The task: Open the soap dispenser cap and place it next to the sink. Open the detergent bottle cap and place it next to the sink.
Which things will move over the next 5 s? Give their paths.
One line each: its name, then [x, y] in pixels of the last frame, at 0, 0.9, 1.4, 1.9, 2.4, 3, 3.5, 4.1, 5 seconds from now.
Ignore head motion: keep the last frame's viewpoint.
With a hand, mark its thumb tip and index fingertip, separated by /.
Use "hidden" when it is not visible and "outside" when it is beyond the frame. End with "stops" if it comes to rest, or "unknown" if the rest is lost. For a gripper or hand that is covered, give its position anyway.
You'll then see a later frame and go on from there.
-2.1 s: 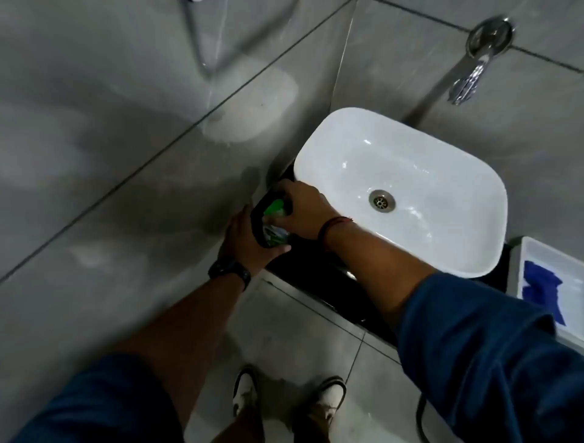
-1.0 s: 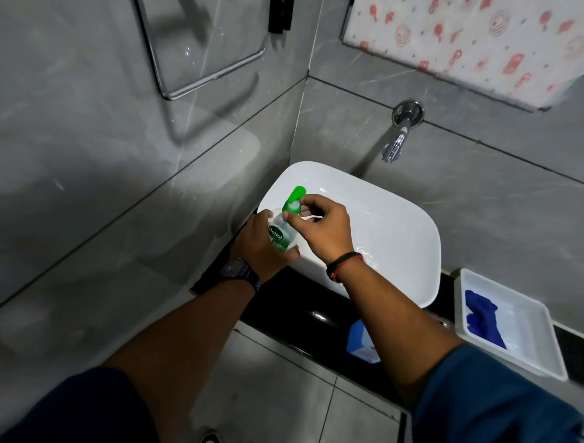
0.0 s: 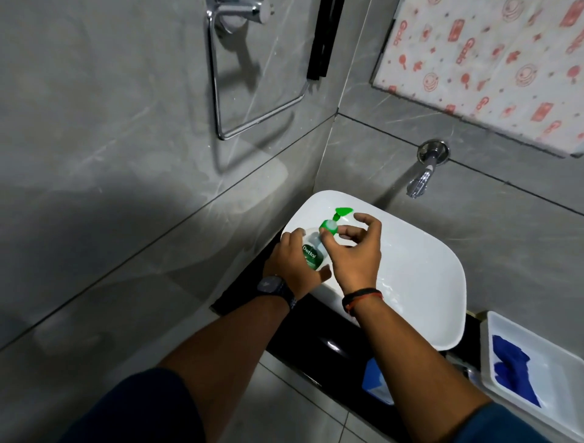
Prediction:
clear Dettol soap dispenser bottle: [313, 252] [320, 245] [312, 242] [274, 254] [264, 284] [256, 292] [270, 298] stops
green pump head with tube: [331, 225] [337, 215] [372, 174] [320, 241] [301, 315] [296, 320] [302, 326] stops
blue detergent bottle: [376, 381] [376, 381] [376, 381] [376, 381] [376, 381] [376, 381] [376, 381] [409, 384] [409, 375]
left hand: [327, 269]/[304, 233] [334, 260]/[312, 224] [321, 258]/[300, 225] [289, 272]/[268, 245] [278, 304]/[259, 272] [269, 316]/[243, 269] [319, 317]/[270, 262] [424, 382]/[419, 343] [434, 387]/[425, 351]
right hand: [322, 231]/[352, 216] [327, 223]/[336, 213] [364, 175]/[384, 173] [315, 247]/[319, 238] [302, 321]/[300, 309] [292, 321]/[299, 304] [408, 314]/[418, 308] [396, 406]/[420, 364] [392, 388]/[411, 355]

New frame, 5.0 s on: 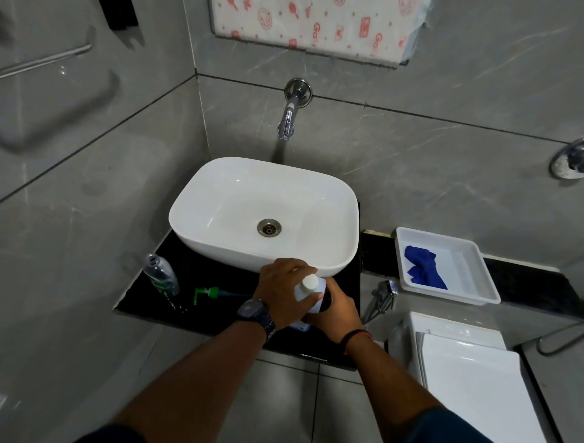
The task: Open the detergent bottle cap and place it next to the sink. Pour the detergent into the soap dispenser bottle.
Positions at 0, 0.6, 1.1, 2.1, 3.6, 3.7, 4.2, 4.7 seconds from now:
clear Dettol soap dispenser bottle: [162, 276] [162, 276] [162, 276] [158, 272] [266, 122] [276, 110] [301, 87] [294, 85]
blue detergent bottle: [310, 297] [312, 298] [312, 304] [307, 301] [389, 126] [400, 113] [414, 65] [402, 46]
small white bottle cap: [310, 282] [317, 272] [276, 305] [274, 323] stops
left hand: [323, 297]/[313, 270] [322, 281]/[311, 268] [279, 312]/[275, 302] [196, 281]/[159, 284] [314, 151]/[248, 109] [324, 142]/[255, 95] [346, 122]/[277, 63] [341, 122]/[270, 62]
right hand: [297, 314]/[311, 280] [305, 320]/[318, 283] [306, 322]/[318, 287] [299, 318]/[316, 285] [353, 127]/[384, 57] [358, 115]/[390, 42] [375, 89]/outside [374, 86]/outside

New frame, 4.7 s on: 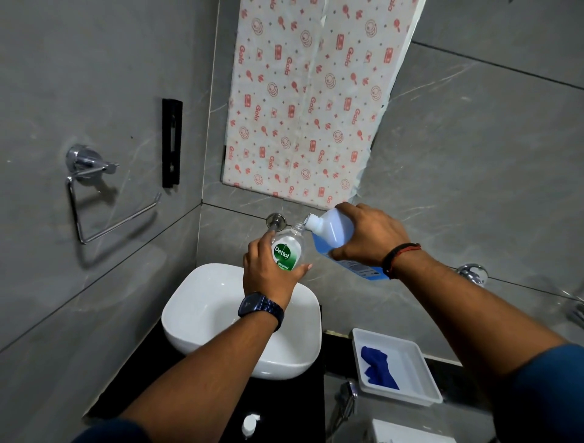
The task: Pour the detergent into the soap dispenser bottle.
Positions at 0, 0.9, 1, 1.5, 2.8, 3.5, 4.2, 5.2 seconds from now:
blue detergent bottle: [339, 239] [336, 230] [336, 230] [335, 227] [332, 223] stops
right hand: [328, 253]/[336, 209] [331, 247]/[334, 203] [331, 247]/[334, 203] [331, 245]/[333, 201] [330, 242]/[330, 198] [329, 241]/[329, 196] stops

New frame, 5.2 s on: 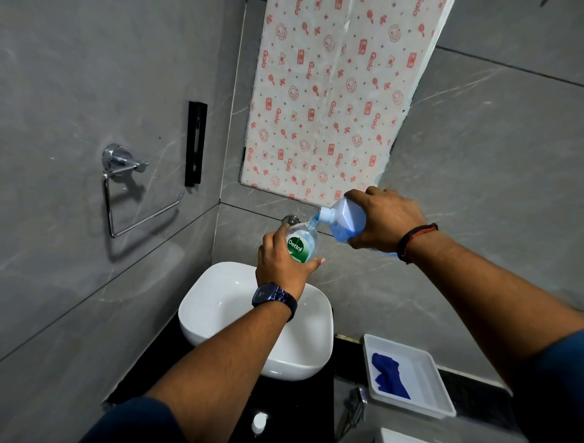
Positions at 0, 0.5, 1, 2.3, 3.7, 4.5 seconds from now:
clear Dettol soap dispenser bottle: [301, 244] [302, 243] [301, 240] [300, 235] stops
blue detergent bottle: [349, 222] [350, 221] [348, 217] [347, 213] stops
left hand: [325, 261]/[287, 224] [327, 260]/[289, 224] [328, 257]/[290, 222] [327, 253]/[289, 219] stops
right hand: [348, 242]/[348, 197] [350, 241]/[348, 195] [349, 237]/[347, 193] [348, 233]/[347, 186] stops

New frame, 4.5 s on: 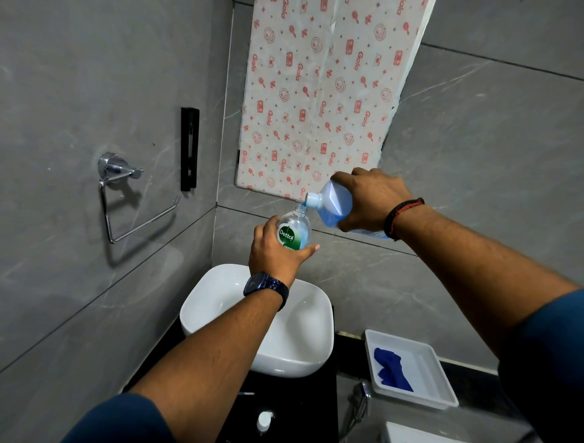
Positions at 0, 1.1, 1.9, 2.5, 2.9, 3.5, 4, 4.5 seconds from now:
blue detergent bottle: [337, 206] [337, 205] [337, 205] [335, 206] [334, 207] [332, 208] [329, 215] [328, 209]
right hand: [339, 225]/[334, 182] [338, 226]/[334, 182] [340, 225]/[334, 181] [338, 225]/[333, 182] [336, 227]/[331, 184] [333, 227]/[329, 184] [322, 233]/[326, 190] [329, 228]/[325, 185]

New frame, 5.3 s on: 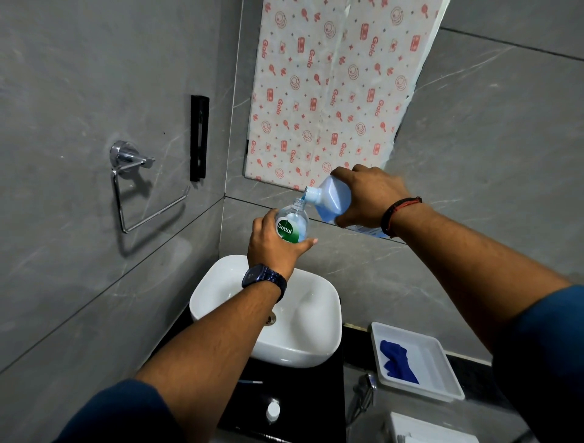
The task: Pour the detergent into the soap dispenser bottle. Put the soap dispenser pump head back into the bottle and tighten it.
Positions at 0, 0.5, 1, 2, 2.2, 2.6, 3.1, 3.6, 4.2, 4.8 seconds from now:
clear Dettol soap dispenser bottle: [291, 225] [281, 229] [238, 293] [174, 357] [174, 358] [174, 356] [173, 354] [187, 331] [226, 294] [241, 277]
green pump head with tube: [245, 382] [245, 382] [245, 382] [245, 382] [245, 382] [245, 382] [185, 341] [207, 277] [253, 231] [244, 243]
blue detergent bottle: [336, 201] [334, 237] [302, 313] [306, 383] [306, 382] [313, 379] stops
left hand: [318, 240]/[279, 212] [304, 244]/[266, 217] [259, 308]/[229, 283] [197, 363]/[167, 349] [197, 364]/[168, 348] [197, 362]/[168, 347] [193, 362]/[167, 346] [206, 342]/[180, 321] [247, 307]/[219, 279] [259, 290]/[234, 259]
right hand: [335, 222]/[334, 177] [316, 239]/[335, 209] [297, 318]/[312, 294] [303, 396]/[315, 359] [295, 393]/[316, 359] [247, 368]/[258, 353] [210, 375]/[210, 369] [217, 270]/[220, 267] [250, 226]/[255, 222] [241, 255]/[245, 249]

